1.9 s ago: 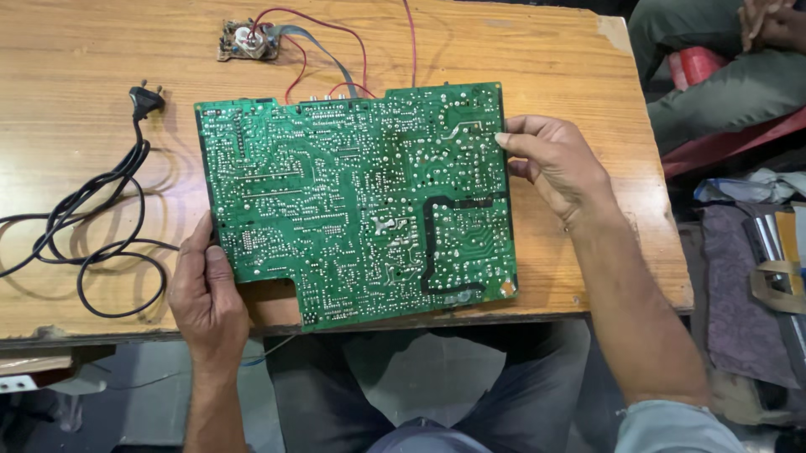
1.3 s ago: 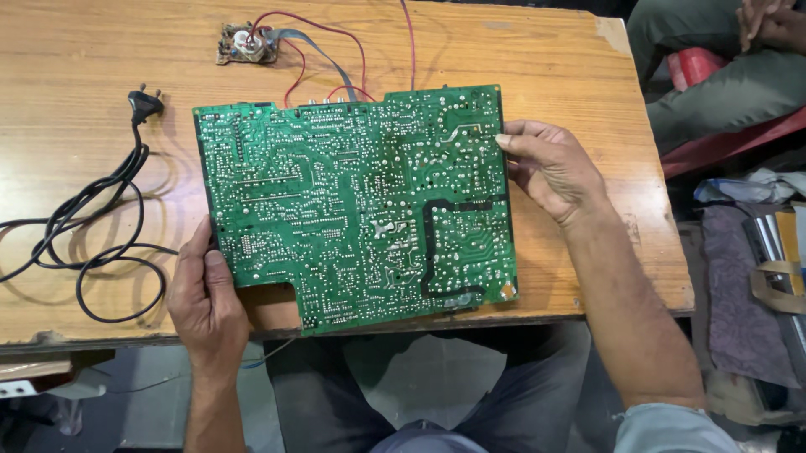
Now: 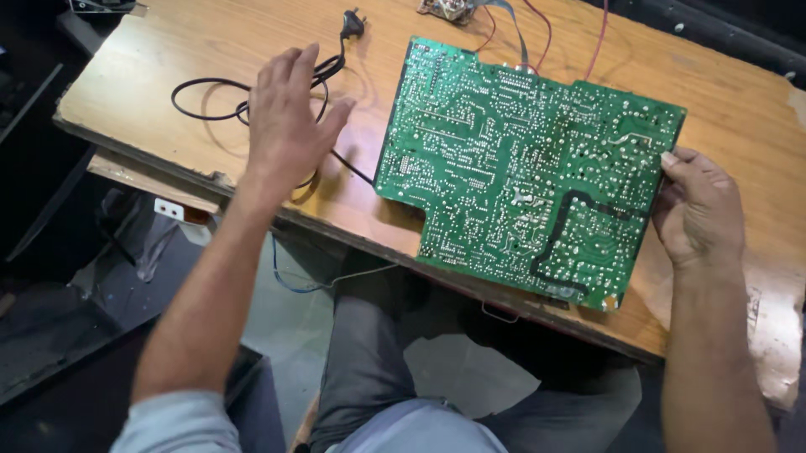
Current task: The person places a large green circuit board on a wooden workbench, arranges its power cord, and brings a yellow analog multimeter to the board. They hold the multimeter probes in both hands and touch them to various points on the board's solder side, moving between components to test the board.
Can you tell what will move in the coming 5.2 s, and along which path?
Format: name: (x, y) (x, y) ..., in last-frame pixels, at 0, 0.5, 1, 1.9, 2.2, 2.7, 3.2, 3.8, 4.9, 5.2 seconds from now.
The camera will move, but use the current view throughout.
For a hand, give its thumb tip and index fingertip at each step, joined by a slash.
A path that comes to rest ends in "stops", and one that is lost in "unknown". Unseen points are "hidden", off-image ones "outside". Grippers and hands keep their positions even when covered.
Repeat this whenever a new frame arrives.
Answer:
large green circuit board: (529, 174) (542, 166) (554, 132) (564, 136) stops
black power cord with two-pin plug: (309, 107) (219, 129) (129, 152) (163, 301) (194, 274) (244, 296) (245, 309) (263, 353) (225, 396) (258, 400)
right hand: (670, 160)/(664, 149) (672, 154)/(664, 144) (680, 146)/(673, 135) (312, 265)/(310, 190) (319, 209)/(304, 189) (312, 227)/(303, 226) (331, 251)/(302, 221) (348, 272)/(331, 259) (348, 229)/(324, 231) (285, 337)/(266, 325)

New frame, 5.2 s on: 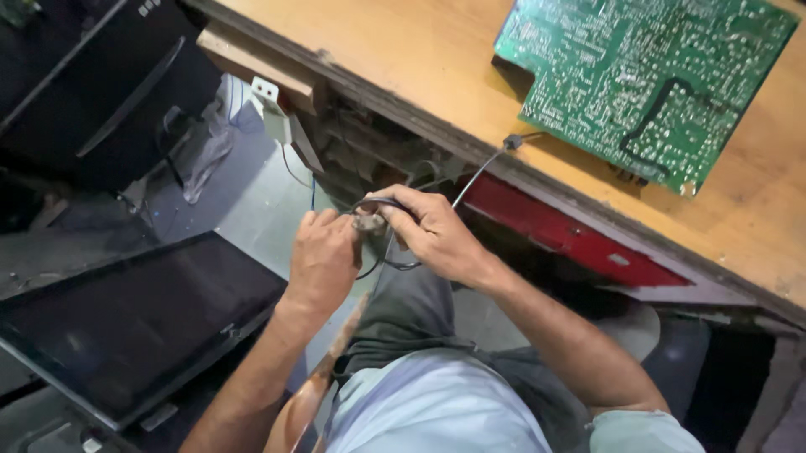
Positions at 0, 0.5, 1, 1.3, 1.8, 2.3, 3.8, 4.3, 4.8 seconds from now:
black power cord with two-pin plug: (384, 226) (431, 263) (475, 297) (462, 305) (411, 270) (389, 211) (367, 235) (407, 246) (372, 269)
left hand: (362, 243)/(367, 225) (426, 278)/(423, 270) (457, 302)/(475, 282) (434, 312)/(441, 288) (410, 257)/(413, 232) (250, 182)/(255, 177) (344, 238)/(345, 230) unknown
right hand: (384, 207)/(366, 198) (423, 291)/(427, 261) (508, 257)/(511, 252) (500, 253)/(504, 251) (413, 216)/(421, 213) (462, 170)/(453, 179) (406, 254)/(437, 214) (389, 263)/(410, 229) (430, 309)/(444, 290)

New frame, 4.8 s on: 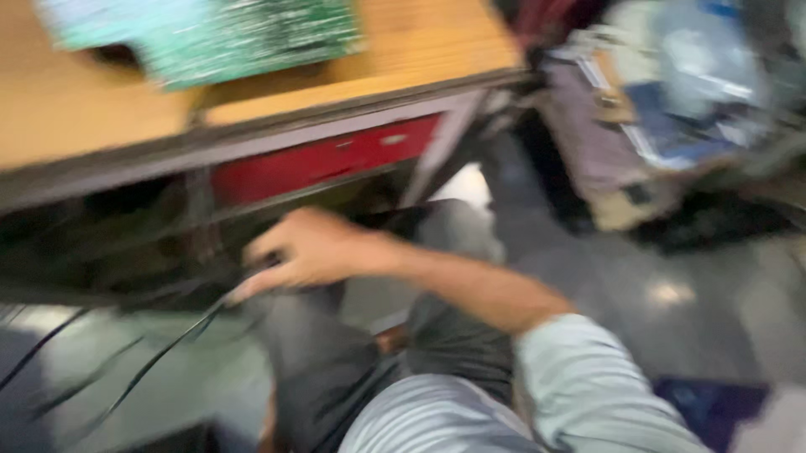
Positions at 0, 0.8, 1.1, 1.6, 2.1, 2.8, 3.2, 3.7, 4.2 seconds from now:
black power cord with two-pin plug: (195, 325) (179, 346) (179, 305) (210, 312) (227, 283) (236, 382) (257, 406) (203, 365) (212, 355)
left hand: (29, 378)/(33, 378) outside outside unknown
right hand: (250, 300)/(262, 275) (314, 233)/(317, 235) (253, 256)/(238, 232) (244, 313)/(245, 299) (302, 186)/(286, 179) (236, 347)/(210, 339) (254, 369)/(206, 360) (271, 309)/(268, 300) (262, 332)/(248, 320)

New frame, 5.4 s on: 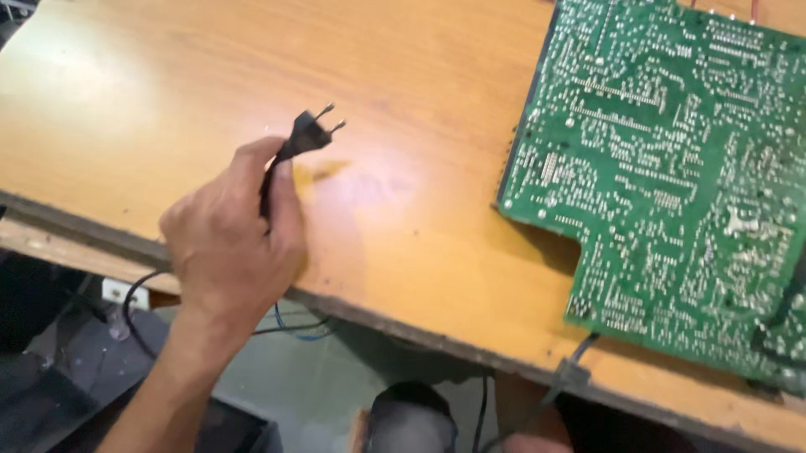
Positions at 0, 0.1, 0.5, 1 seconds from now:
black power cord with two-pin plug: (267, 201) (257, 198) (247, 199) (237, 193)
left hand: (280, 170)/(277, 144) (276, 170)/(272, 144) (265, 166)/(260, 144) (257, 154)/(250, 145)
right hand: (504, 266)/(511, 257) (497, 267)/(505, 258) (491, 289)/(500, 278) (493, 319)/(504, 304)

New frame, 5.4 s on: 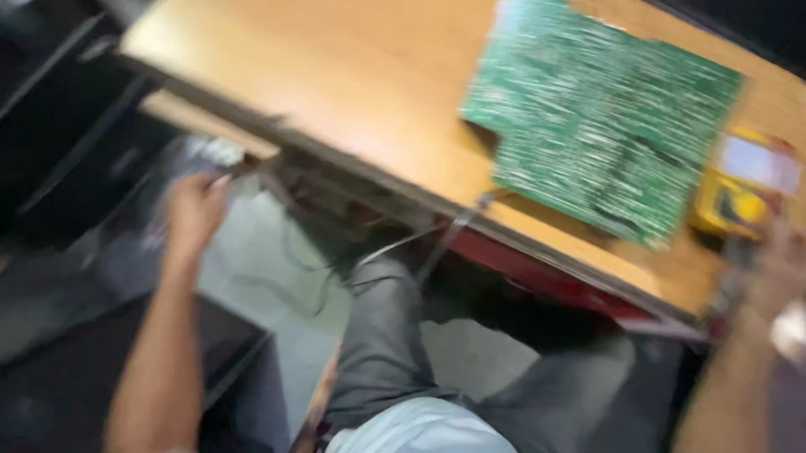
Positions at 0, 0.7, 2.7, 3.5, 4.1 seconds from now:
black power cord with two-pin plug: (296, 283) (333, 303) stops
yellow analog multimeter: (746, 184) (773, 194) outside (481, 139) (447, 139)
red test lead with probe: hidden (751, 197) (480, 230) (500, 221) (449, 225)
black test lead with probe: hidden (752, 221) (500, 209) (443, 236) (425, 224)
left hand: (227, 173)/(222, 177) (772, 185)/(763, 163) outside (446, 92)/(440, 68) (412, 95)/(414, 77)
right hand: (775, 217)/(788, 217) (684, 231)/(768, 201) (657, 415)/(636, 392) (473, 197)/(492, 185) (432, 181)/(439, 165)

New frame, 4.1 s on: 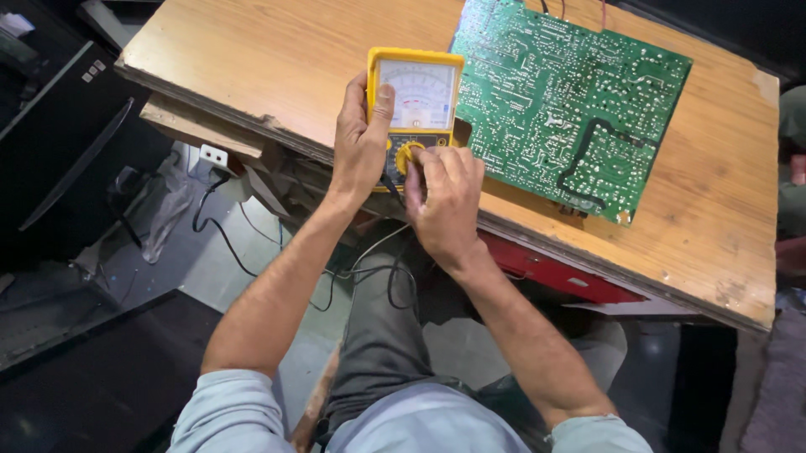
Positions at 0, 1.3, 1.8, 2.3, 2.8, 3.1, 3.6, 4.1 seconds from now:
yellow analog multimeter: (413, 121) (388, 80) (379, 53) (373, 63) (371, 69) stops
red test lead with probe: (426, 208) (399, 202) (407, 252) (424, 254) (419, 241) (419, 241) (411, 232) (405, 259)
black test lead with probe: (403, 208) (383, 195) (394, 226) (395, 228) (389, 221) (389, 221) (392, 212) (559, 328)
left hand: (385, 88)/(387, 73) (350, 34)/(371, 47) outside/(365, 25) (358, 6)/(350, 46) (355, 17)/(343, 55) (345, 19)/(330, 35) (490, 301)/(481, 282) (259, 188)/(280, 201)
right hand: (408, 167)/(413, 151) (380, 210)/(398, 172) (416, 302)/(412, 292) (447, 330)/(438, 322) (456, 320)/(448, 308) (456, 318)/(450, 304) (486, 301)/(487, 289) (642, 347)/(638, 343)

